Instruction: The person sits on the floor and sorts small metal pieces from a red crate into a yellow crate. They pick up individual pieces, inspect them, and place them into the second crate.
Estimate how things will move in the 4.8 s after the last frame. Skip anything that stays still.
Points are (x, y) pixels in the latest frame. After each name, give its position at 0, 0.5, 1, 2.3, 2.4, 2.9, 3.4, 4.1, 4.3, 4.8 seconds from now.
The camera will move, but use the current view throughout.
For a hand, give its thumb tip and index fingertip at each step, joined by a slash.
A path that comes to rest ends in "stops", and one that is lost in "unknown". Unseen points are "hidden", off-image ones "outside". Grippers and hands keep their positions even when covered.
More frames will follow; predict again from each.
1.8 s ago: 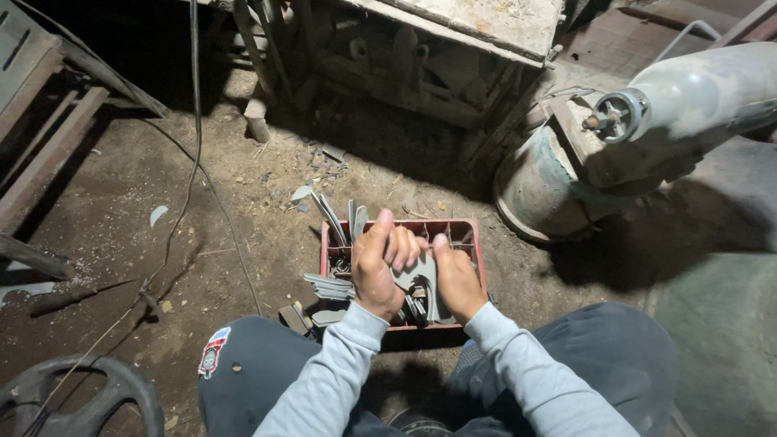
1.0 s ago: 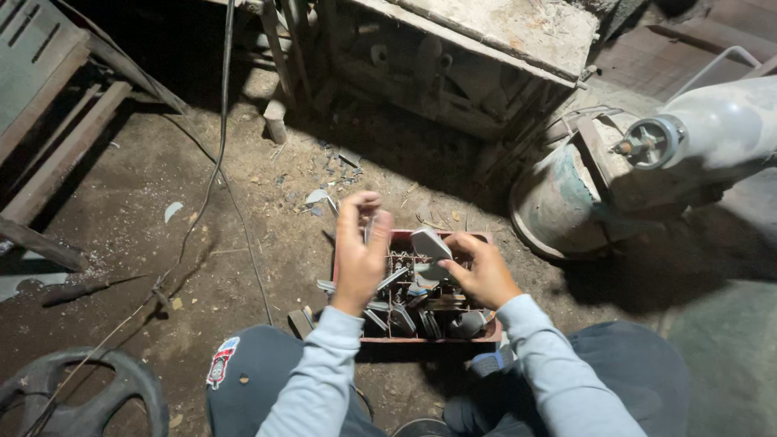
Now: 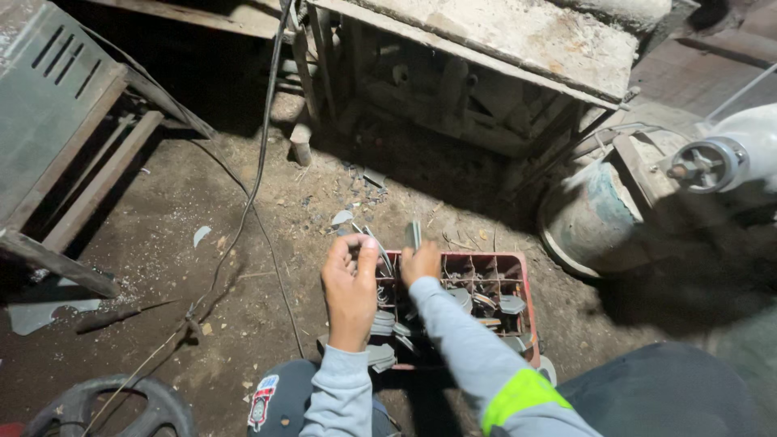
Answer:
stack of curved gray plates: (414, 237) (466, 284) (562, 339) (524, 359) (527, 351) (516, 353) (504, 340) (512, 360) (508, 363) (519, 355)
left hand: (373, 243)/(373, 243) (427, 258)/(420, 244) (473, 278)/(485, 275) (442, 268)/(448, 273) (440, 267)/(452, 276) (447, 263)/(450, 269) (451, 272)/(447, 247) (437, 272)/(449, 252) (439, 273)/(451, 258) (460, 280)/(468, 257)
right hand: (407, 247)/(417, 247) (457, 282)/(457, 272) (510, 315)/(504, 302) (545, 276)/(574, 261) (506, 308)/(535, 271) (504, 313)/(472, 299) (490, 335)/(468, 298) (504, 386)/(476, 317) (507, 390)/(479, 325) (497, 366)/(480, 307)

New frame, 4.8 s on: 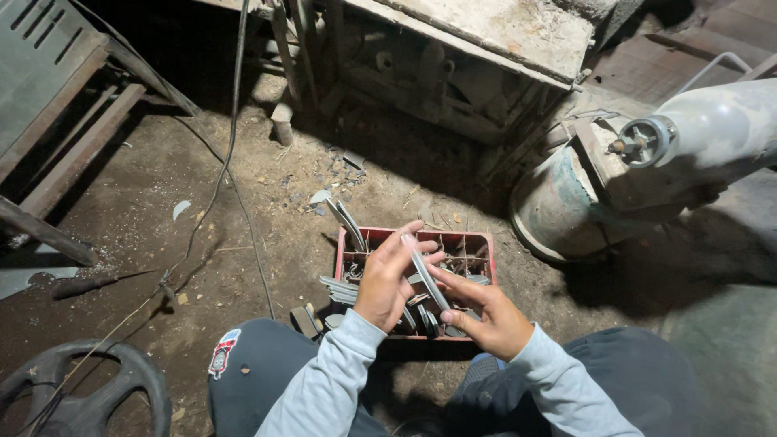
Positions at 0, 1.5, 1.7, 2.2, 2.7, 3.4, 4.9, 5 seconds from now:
stack of curved gray plates: (425, 273) (420, 297) (418, 309) (429, 263) (411, 258) (406, 259) (395, 276) (395, 276)
left hand: (410, 241)/(421, 222) (368, 234)/(390, 284) (396, 256)/(399, 295) (410, 253)/(406, 246) (399, 274)/(403, 260) (389, 279)/(400, 261) (353, 213)/(325, 191) (349, 209)/(323, 190)
right hand: (441, 319)/(430, 267) (444, 272)/(435, 298) (431, 291)/(425, 308) (482, 225)/(471, 223) (471, 232)/(461, 236) (455, 235)/(450, 242) (479, 223)/(476, 225) (474, 226)/(474, 228)

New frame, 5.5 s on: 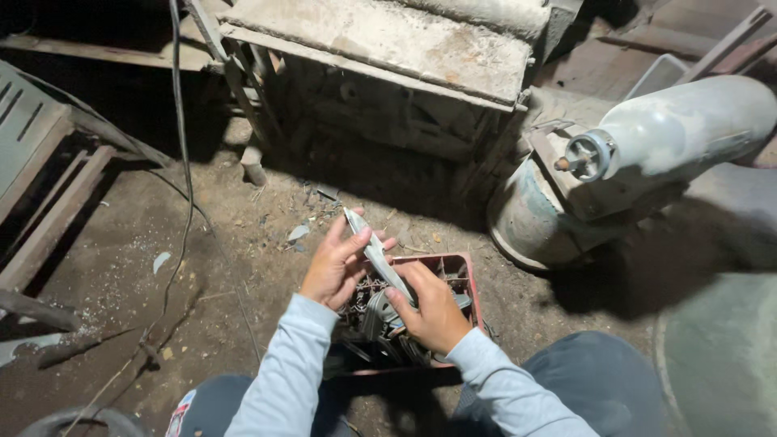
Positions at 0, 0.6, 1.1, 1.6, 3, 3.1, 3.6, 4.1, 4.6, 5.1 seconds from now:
stack of long curved gray plates: (376, 255) (378, 302) (382, 305) (365, 304) (363, 324) (363, 324) (368, 326) (391, 323) (400, 330) (400, 323)
left hand: (363, 233)/(359, 213) (348, 267)/(340, 266) (344, 264)/(352, 263) (321, 269)/(345, 276) (333, 268)/(352, 260) (333, 268)/(349, 263) (352, 276)/(362, 267) (386, 288)/(394, 284) (336, 262)/(353, 299) (366, 278)/(383, 315)
right hand: (389, 292)/(391, 270) (433, 296)/(417, 288) (401, 305)/(405, 304) (379, 321)/(383, 277) (389, 379)/(367, 317) (390, 378)/(366, 319) (382, 362)/(374, 313) (390, 320)/(396, 314) (418, 296)/(401, 307) (414, 301)/(412, 322)

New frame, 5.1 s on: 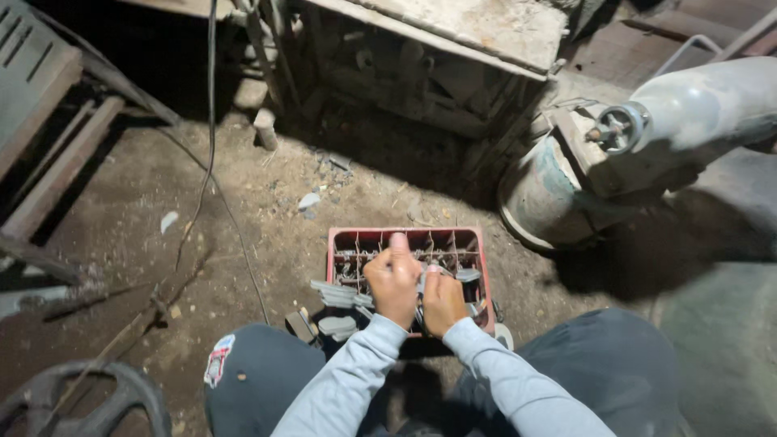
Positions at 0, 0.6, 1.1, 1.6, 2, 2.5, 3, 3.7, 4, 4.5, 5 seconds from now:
red plastic crate: (409, 283) (409, 283) (409, 283) (413, 291) (408, 283) (295, 246) stops
stack of long curved gray plates: (422, 285) (440, 304) (402, 245) (420, 244) (370, 255) (364, 263) (367, 259) hidden hidden hidden hidden
left hand: (396, 237)/(410, 274) (425, 240)/(436, 281) (318, 202)/(349, 188) (398, 262)/(401, 246) (366, 266)/(366, 252) (359, 270)/(354, 248) (360, 245)/(352, 230) (625, 387)/(624, 381) outside outside outside
right hand: (433, 268)/(429, 289) (455, 249)/(437, 268) (434, 273)/(426, 264) (474, 257)/(477, 229) (495, 245)/(496, 230) (676, 322)/(661, 305) outside outside outside outside outside

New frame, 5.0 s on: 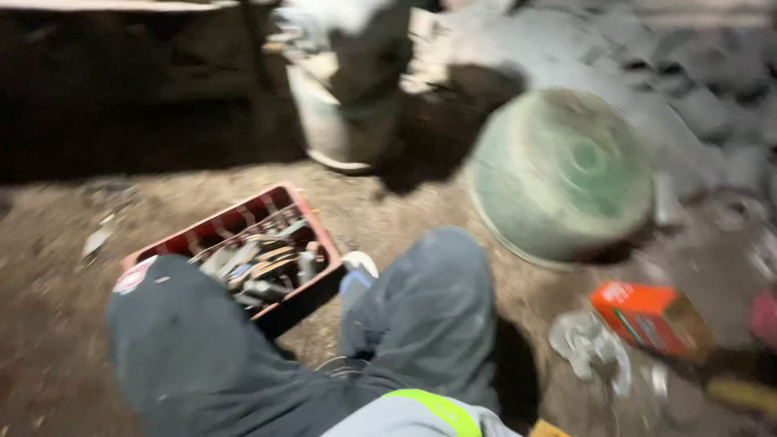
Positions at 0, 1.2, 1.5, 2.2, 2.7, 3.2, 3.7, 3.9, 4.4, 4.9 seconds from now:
yellow crate of flat pieces: (546, 429) (251, 333) (252, 313) (141, 405) outside (196, 405) (195, 420) (193, 426) outside outside
left hand: (484, 326)/(447, 310) outside outside outside outside outside outside outside outside outside
right hand: (533, 254)/(532, 251) (287, 200)/(295, 193) (307, 191)/(317, 189) (204, 233)/(217, 215) (180, 289)/(193, 265) (225, 309)/(236, 289) (245, 339)/(257, 325) (241, 342)/(251, 328) (225, 403)/(226, 394) (197, 424)/(196, 418)

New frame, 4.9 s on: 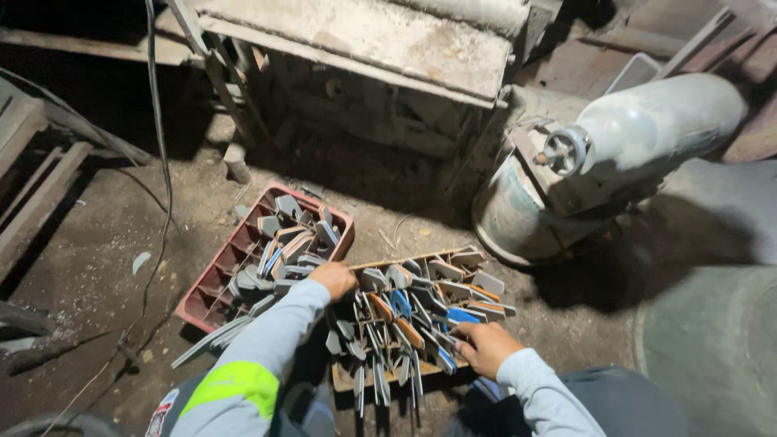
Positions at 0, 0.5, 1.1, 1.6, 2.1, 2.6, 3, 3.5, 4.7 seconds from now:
bunch of light and dark gray plates: hidden hidden hidden (362, 297) (406, 274) (407, 312) (418, 308) (430, 312) (406, 302)
left hand: (345, 285)/(345, 286) (345, 293)/(338, 293) (352, 278)/(346, 278) (361, 314)/(359, 306) (403, 264)/(401, 243) (387, 267)/(395, 264) (389, 274)/(394, 271) (382, 270)/(385, 268) (373, 276)/(391, 280)
right hand: (458, 345)/(455, 336) (442, 327)/(438, 315) (429, 329)/(426, 314) (417, 334)/(414, 323) (397, 331)/(422, 282) (425, 318)/(404, 313) (431, 312)/(414, 312) (472, 295)/(455, 306) (418, 310)/(424, 287)

